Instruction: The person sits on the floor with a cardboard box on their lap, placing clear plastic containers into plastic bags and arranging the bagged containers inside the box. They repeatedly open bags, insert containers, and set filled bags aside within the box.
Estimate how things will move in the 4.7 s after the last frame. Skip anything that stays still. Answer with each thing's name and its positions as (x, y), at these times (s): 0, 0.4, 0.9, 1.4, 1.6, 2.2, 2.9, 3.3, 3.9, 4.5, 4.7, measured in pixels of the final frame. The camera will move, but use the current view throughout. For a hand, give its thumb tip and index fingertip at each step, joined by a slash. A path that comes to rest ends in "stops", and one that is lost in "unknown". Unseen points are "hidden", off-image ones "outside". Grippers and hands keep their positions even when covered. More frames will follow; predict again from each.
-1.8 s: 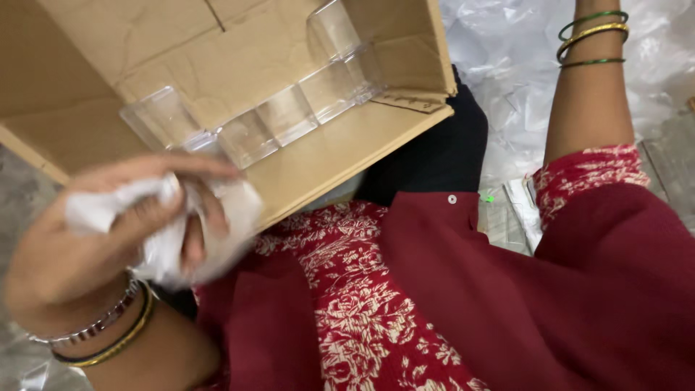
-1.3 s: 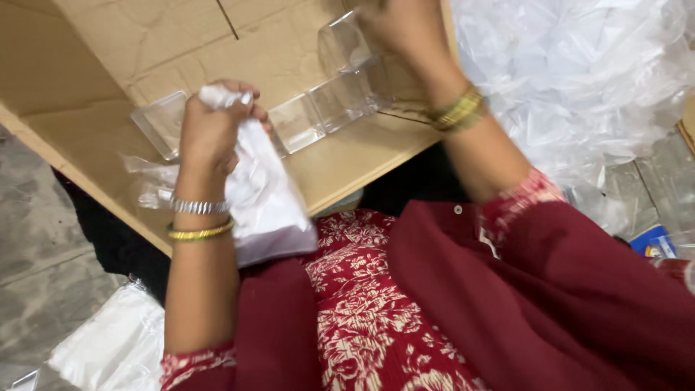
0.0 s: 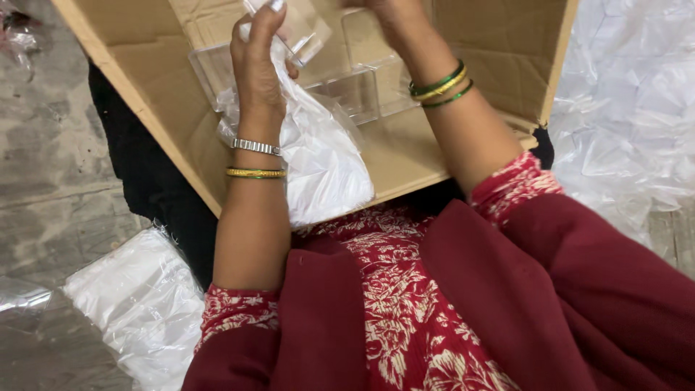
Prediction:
bunch of white plastic bags: (317, 157) (322, 155) (322, 158) (319, 159) (315, 157) (308, 156) (313, 147) (310, 128) (310, 109) (328, 93) (312, 77)
clear plastic container: (295, 27) (293, 21) (316, 21) (296, 16) (290, 20) (287, 22) (286, 27) (318, 25) hidden hidden hidden
thin translucent plastic bag: hidden hidden hidden hidden hidden hidden hidden hidden hidden (357, 58) (349, 44)
left hand: (276, 11)/(276, 11) (284, 11)/(291, 4) (294, 10)/(311, 8) (250, 4)/outside (253, 3)/outside (267, 5)/(288, 14) (263, 9)/outside (270, 14)/outside outside (310, 20)/(291, 1) outside

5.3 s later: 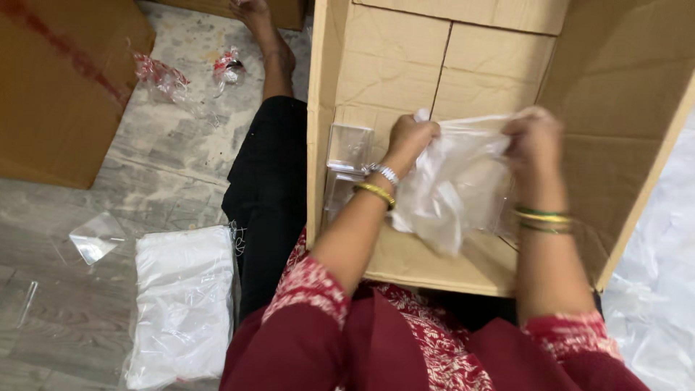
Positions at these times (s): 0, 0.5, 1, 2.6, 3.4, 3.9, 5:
bunch of white plastic bags: (432, 190) (418, 176) (441, 191) (368, 210) (352, 211) (123, 351) (439, 255)
thin translucent plastic bag: (476, 163) (448, 158) (503, 181) hidden hidden hidden hidden
left hand: (441, 127)/(435, 132) (419, 124)/(408, 130) (466, 137)/(461, 137) (375, 191)/(352, 179) (329, 167)/(316, 168) outside (461, 191)/(450, 178)
right hand: (515, 118)/(521, 120) (465, 132)/(461, 116) (519, 181)/(510, 153) (518, 205)/(537, 198) (469, 201)/(467, 170) (432, 203)/(451, 200) (497, 204)/(485, 196)

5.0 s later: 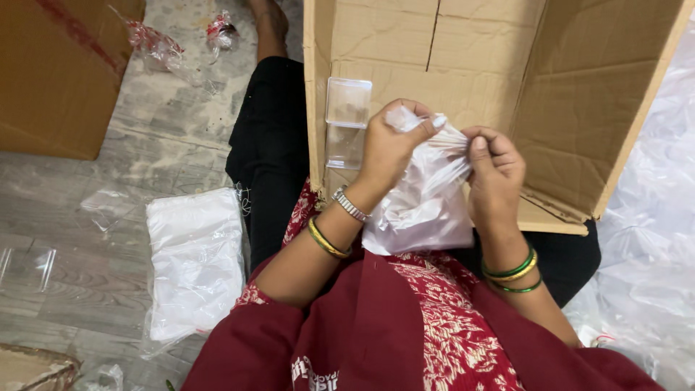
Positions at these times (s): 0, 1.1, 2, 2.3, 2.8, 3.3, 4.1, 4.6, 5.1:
bunch of white plastic bags: (424, 190) (441, 189) (416, 199) (421, 200) (437, 226) (436, 230) (391, 195) (421, 203) (414, 190)
clear plastic container: hidden hidden (441, 150) (461, 158) (518, 168) (553, 227) hidden hidden hidden
thin translucent plastic bag: hidden hidden (446, 122) (459, 133) (531, 140) (552, 216) hidden hidden hidden
left hand: (440, 125)/(430, 115) (463, 118)/(472, 131) (415, 139)/(407, 131) (436, 140)/(431, 128) (503, 130)/(497, 139) (491, 150)/(476, 147) (431, 155)/(442, 132) (443, 140)/(437, 130) (427, 121)/(423, 119)
right hand: (475, 136)/(464, 131) (515, 132)/(501, 135) (452, 150)/(440, 143) (473, 154)/(459, 145) (544, 144)/(506, 136) (603, 187)/(579, 174) (634, 189)/(632, 190) (455, 161)/(457, 150) (484, 136)/(484, 132)

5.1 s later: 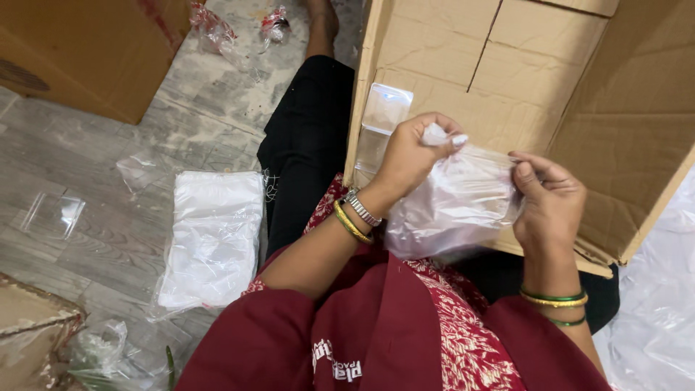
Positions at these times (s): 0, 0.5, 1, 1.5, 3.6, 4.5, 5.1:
bunch of white plastic bags: (440, 206) (452, 193) (414, 208) (432, 224) (389, 163) (449, 206) (448, 211)
clear plastic container: (387, 110) (387, 110) (387, 110) (387, 110) (454, 124) hidden hidden
clear plastic container: hidden hidden (441, 167) (497, 164) hidden hidden hidden
thin translucent plastic bag: (478, 190) (494, 170) (437, 142) (516, 152) hidden hidden hidden
left hand: (464, 141)/(460, 138) (461, 111)/(461, 123) (417, 149)/(415, 151) (478, 128)/(477, 139) (472, 150)/(445, 106) (496, 133)/(495, 119) (484, 136)/(469, 132)
right hand: (519, 165)/(519, 161) (532, 122)/(538, 120) (453, 162)/(443, 143) (517, 134)/(493, 138) (609, 149)/(631, 124) (485, 147)/(490, 147) (545, 155)/(551, 157)

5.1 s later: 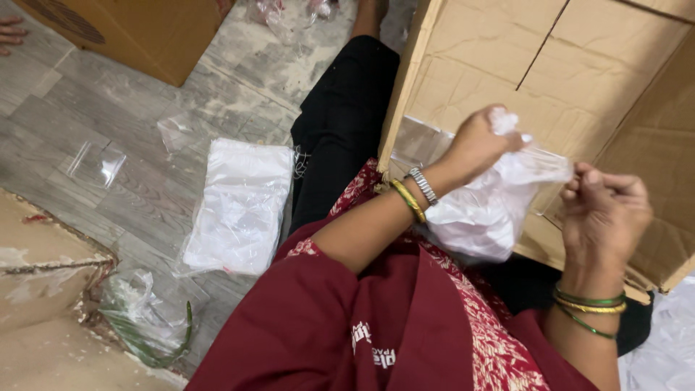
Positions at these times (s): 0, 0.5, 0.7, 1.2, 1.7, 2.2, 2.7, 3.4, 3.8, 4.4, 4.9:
bunch of white plastic bags: (478, 212) (477, 213) (476, 218) (508, 187) (460, 196) (475, 198) (477, 220) (338, 165) (349, 150) (378, 152) (389, 168)
clear plastic container: (414, 142) (414, 142) (414, 142) (414, 142) (414, 142) (414, 142) (414, 142) hidden hidden hidden (477, 129)
clear plastic lid: hidden hidden hidden hidden hidden hidden hidden hidden hidden (541, 193) (568, 206)
thin translucent plastic bag: (534, 172) (544, 188) (536, 183) (584, 142) (523, 176) (554, 172) (582, 216) hidden hidden hidden hidden
left hand: (530, 139)/(514, 134) (541, 145)/(535, 136) (541, 138)/(521, 145) (534, 103)/(531, 120) (467, 141)/(453, 132) (532, 111)/(529, 122) (555, 149)/(528, 157) (435, 117)/(431, 116) (427, 128)/(415, 127) (432, 120)/(431, 120) (453, 125)/(448, 107)
right hand: (595, 168)/(600, 171) (582, 177)/(585, 165) (573, 169)/(572, 169) (630, 164)/(638, 166) (494, 167)/(496, 168) (579, 145)/(570, 143) (587, 203)/(565, 192) outside unknown

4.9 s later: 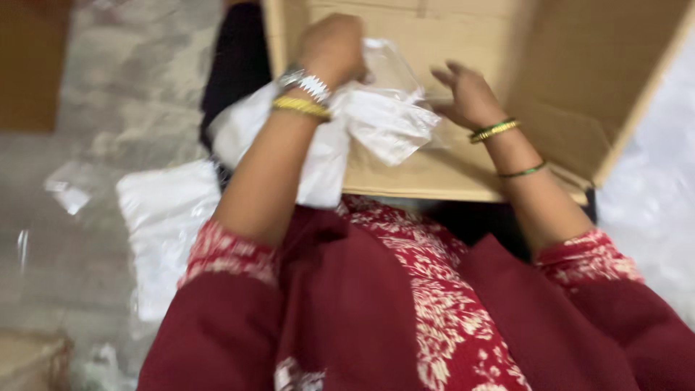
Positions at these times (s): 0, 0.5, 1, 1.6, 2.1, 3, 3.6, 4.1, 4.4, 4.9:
bunch of white plastic bags: (315, 141) (334, 168) (343, 165) (329, 157) (312, 151) (393, 151) (417, 144) (446, 165) (435, 167) (422, 167)
clear plastic container: (386, 71) hidden hidden hidden hidden hidden hidden (367, 104) stops
clear plastic lid: (500, 118) (532, 126) (576, 136) (510, 125) (515, 118) hidden hidden hidden hidden hidden
thin translucent plastic bag: hidden hidden hidden hidden hidden hidden hidden hidden (531, 119) (462, 84)
left hand: (362, 73)/(351, 55) (374, 89)/(355, 83) (346, 106)/(335, 96) (332, 83)/(321, 77) (384, 112)/(387, 84) (407, 42)/(429, 24) (415, 87)/(407, 69) (478, 70)/(470, 88) (465, 58)/(468, 75) (422, 103)/(419, 104)
right hand: (432, 109)/(432, 63) (445, 77)/(441, 77) (592, 145)/(611, 140) (527, 121)/(532, 106) (542, 110)/(550, 96) (675, 231)/(676, 231) (484, 105)/(477, 93) (521, 91)/(512, 105) (590, 83)/(601, 72) (450, 110)/(450, 100)

